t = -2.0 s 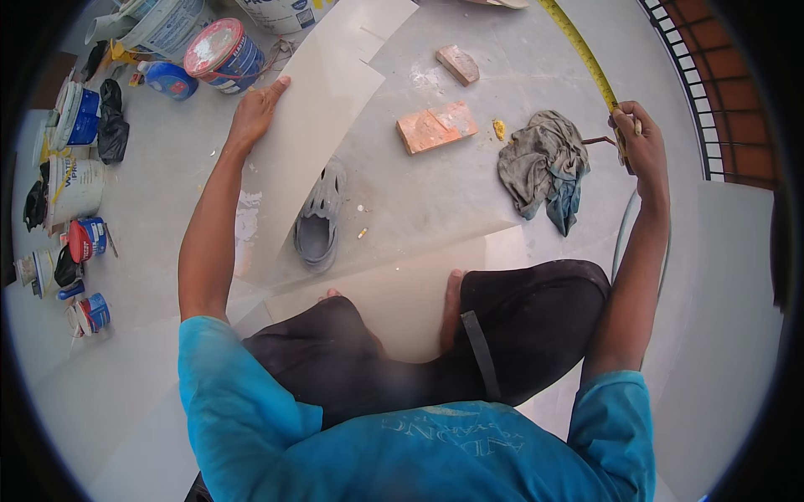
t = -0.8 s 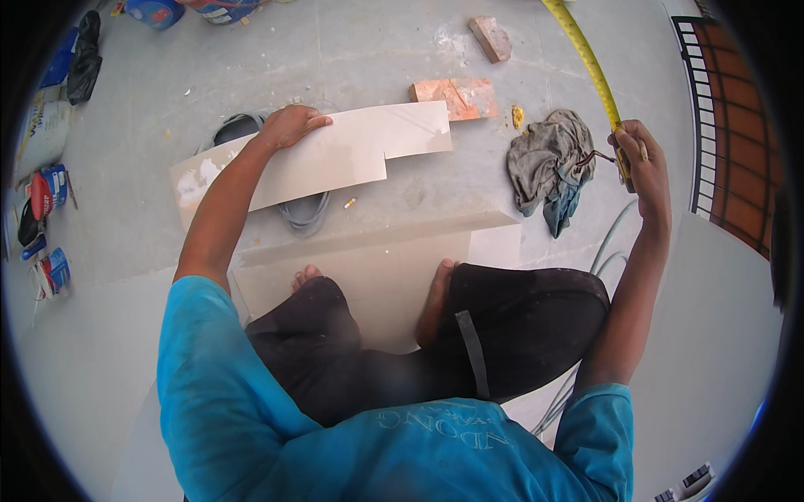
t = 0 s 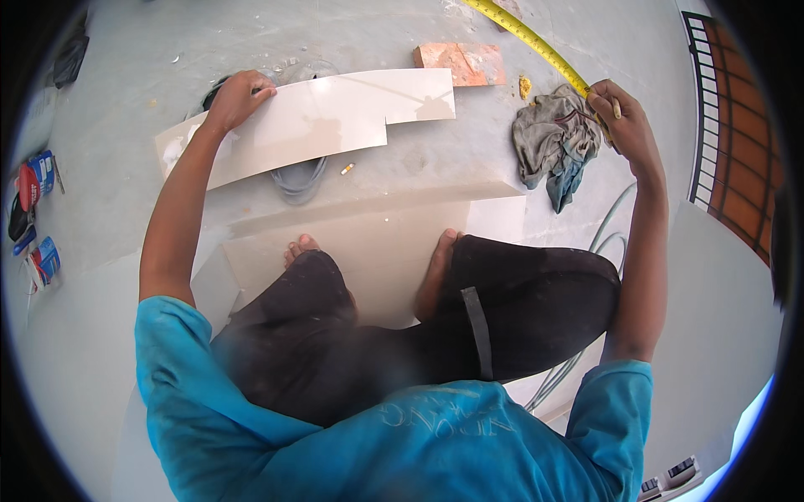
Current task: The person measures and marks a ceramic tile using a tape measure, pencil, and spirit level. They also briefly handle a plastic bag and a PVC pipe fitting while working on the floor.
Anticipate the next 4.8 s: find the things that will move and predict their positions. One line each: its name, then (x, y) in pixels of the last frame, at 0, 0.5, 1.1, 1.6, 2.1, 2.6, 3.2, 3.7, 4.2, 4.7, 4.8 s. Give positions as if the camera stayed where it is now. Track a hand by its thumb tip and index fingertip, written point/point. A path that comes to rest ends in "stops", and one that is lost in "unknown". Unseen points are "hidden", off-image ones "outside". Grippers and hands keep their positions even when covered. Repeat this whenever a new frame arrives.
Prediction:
yellow and black tape measure: (605, 115) (536, 82) (457, 64) (477, 88) (474, 93) (475, 99) (479, 105) stops
marker pen with cream cap: (616, 108) (542, 77) (467, 58) (484, 84) (480, 87) (481, 92) (485, 97) stops
left hand: (271, 92)/(270, 90) (221, 74)/(221, 61) (164, 144)/(162, 136) (144, 160)/(139, 152) (149, 159)/(143, 153) (149, 158)/(144, 154) (153, 167)/(148, 162) (157, 166)/(151, 163) stops
right hand: (592, 93)/(591, 101) (527, 76)/(524, 73) (451, 63)/(451, 59) (470, 87)/(471, 83) (473, 95)/(468, 92) (472, 99)/(469, 96) (476, 105)/(476, 102) (480, 107)/(478, 105) stops

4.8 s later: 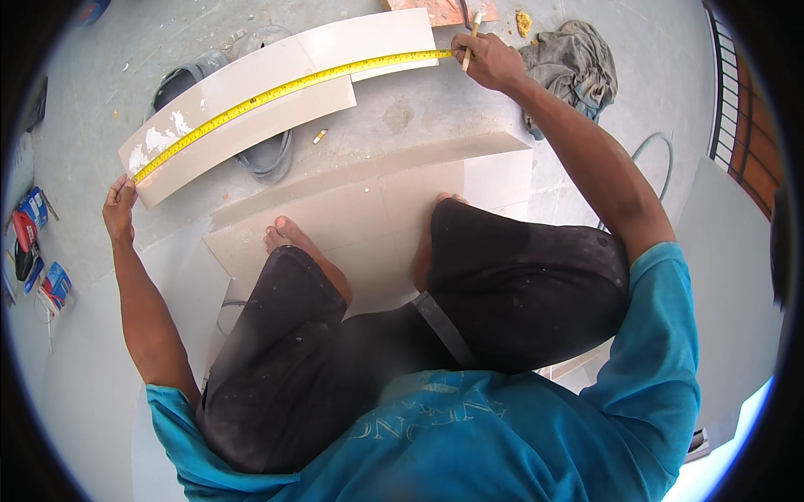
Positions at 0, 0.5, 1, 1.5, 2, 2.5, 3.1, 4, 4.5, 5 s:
yellow and black tape measure: (462, 53) (464, 52) (465, 52) (465, 53) (446, 44) (381, 45) hidden outside outside (253, 494)
marker pen with cream cap: (470, 44) (472, 43) (473, 44) (474, 45) (459, 32) (413, 24) hidden outside (150, 470) (128, 456)
left hand: (129, 181)/(126, 177) (130, 180)/(127, 175) (132, 180)/(132, 174) (125, 177)/(124, 174) (206, 98)/(204, 92) (320, 53)/(319, 45) unknown
right hand: (463, 57)/(458, 53) (465, 57)/(460, 52) (464, 53)/(463, 51) (461, 53)/(462, 49) (439, 47)/(437, 34) (375, 44)/(384, 24) unknown

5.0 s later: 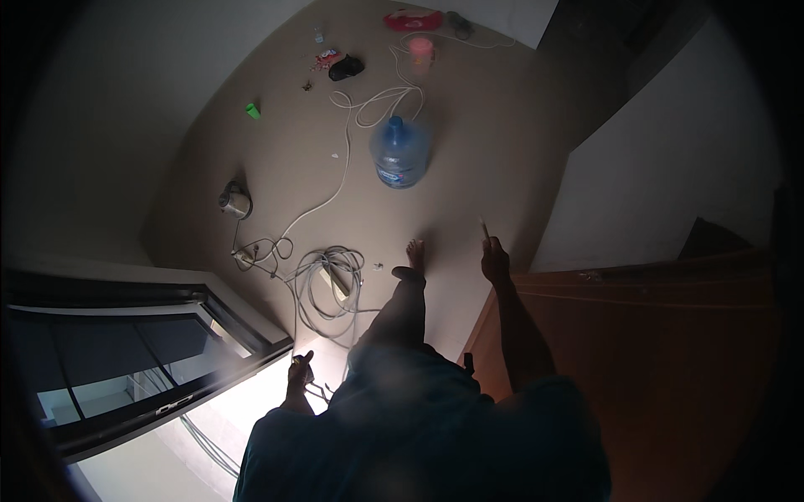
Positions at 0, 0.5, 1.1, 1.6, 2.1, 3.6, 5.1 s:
yellow and black tape measure: (303, 369) (409, 129) (438, 40) (378, 31) (329, 43) hidden hidden
marker pen with cream cap: (486, 236) (546, 196) hidden hidden (311, 51) (309, 90) (314, 96)
black plastic bag: (345, 68) (345, 68) (345, 68) (345, 68) (345, 68) (320, 73) (328, 86)
left hand: (309, 352)/(303, 365) (413, 111)/(417, 121) (426, 31)/(442, 36) (362, 29)/(372, 32) (323, 43)/(326, 46) (319, 84)/(318, 85) (321, 90)/(320, 95)
right hand: (485, 241)/(486, 245) (543, 201)/(541, 198) (442, 43)/(440, 47) (384, 17)/(384, 21) (361, 44)/(361, 48) (329, 71)/(330, 63) (317, 72)/(317, 72)

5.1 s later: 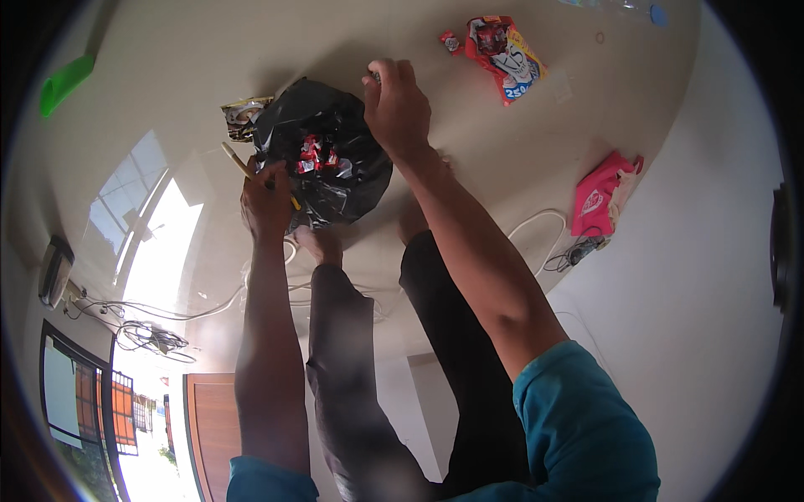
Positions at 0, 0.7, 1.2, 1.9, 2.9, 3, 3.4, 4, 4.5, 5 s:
yellow and black tape measure: hidden hidden hidden (332, 288) (354, 381) (357, 399) (351, 427) (330, 437) (331, 443) (332, 450)
marker pen with cream cap: (249, 169) (266, 86) (279, 175) (305, 206) (287, 327) (288, 335) (303, 368) (293, 387) (274, 391) (260, 407)
black plastic bag: (322, 153) (314, 128) stops
red and yellow candy bag: (505, 58) (505, 58) (505, 58) (500, 52) (355, 131) stops
small red wrapped candy: (450, 41) (432, 47) (353, 129) (356, 234) (332, 355) (337, 380) (340, 406) (338, 436) (335, 435) (332, 455)
left hand: (280, 171)/(274, 162) (316, 127)/(309, 93) (329, 196)/(318, 175) (347, 244)/(342, 236) (341, 343)/(335, 320) (340, 363)/(344, 338) (346, 397)/(349, 374) (334, 413)/(335, 400) (329, 414)/(327, 411) (312, 424)/(314, 416)
right hand: (357, 86)/(365, 77) (423, 57)/(431, 45) (349, 135)/(352, 115) (506, 75)/(507, 52) (339, 342)/(345, 328) (348, 362)/(352, 352) (352, 391)/(350, 381) (344, 418)/(348, 413) (341, 424)/(347, 420) (338, 438)/(341, 430)

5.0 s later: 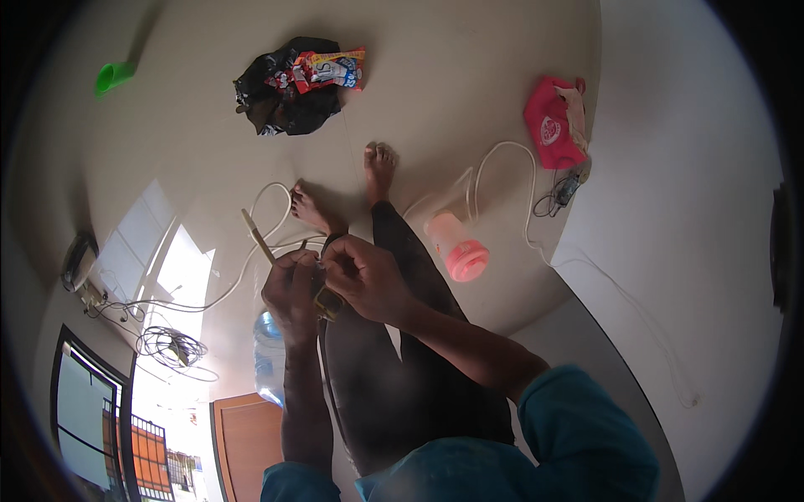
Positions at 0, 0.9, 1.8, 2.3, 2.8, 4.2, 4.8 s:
yellow and black tape measure: (328, 304) (328, 313) (340, 388) (332, 393) hidden (360, 294) (336, 442)
marker pen with cream cap: (259, 238) (233, 229) (188, 464) (187, 447) (289, 324) (325, 228) (411, 335)
small red wrapped candy: (319, 262) (343, 245) hidden hidden hidden outside outside
left hand: (305, 259)/(308, 257) (298, 278)/(297, 265) (355, 485)/(356, 491) (351, 475)/(351, 488) (347, 457)/(348, 468) (351, 258)/(358, 256) (373, 394)/(373, 352)
right hand: (329, 266)/(333, 263) (331, 255)/(326, 246) (384, 456)/(380, 465) (360, 453)/(358, 471) (501, 438)/(501, 434) (360, 16)/(363, 24) (393, 357)/(396, 345)

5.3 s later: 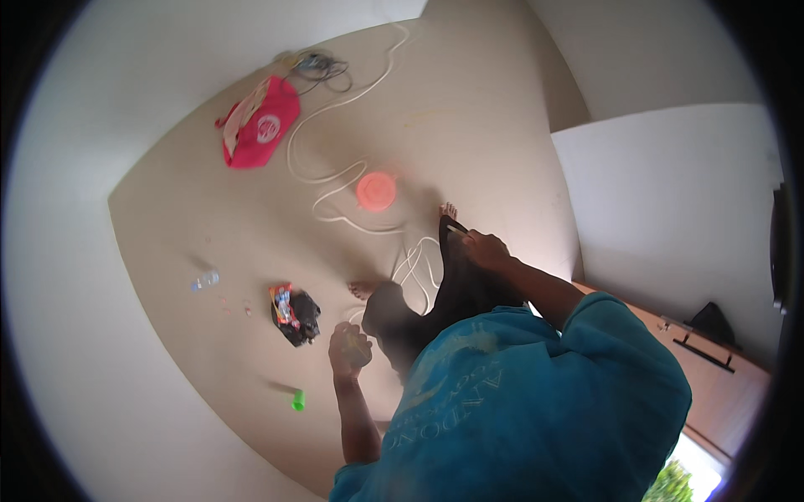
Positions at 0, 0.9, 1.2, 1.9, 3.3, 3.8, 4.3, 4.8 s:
yellow and black tape measure: (357, 350) (502, 72) (514, 2) outside outside outside outside hidden
marker pen with cream cap: (460, 232) (566, 104) (588, 101) outside outside outside hidden hidden
left hand: (337, 330)/(348, 324) (494, 54)/(502, 64) outside outside outside outside outside unknown
right hand: (466, 246)/(468, 244) (568, 113)/(566, 109) (585, 105)/(584, 108) outside outside outside unknown

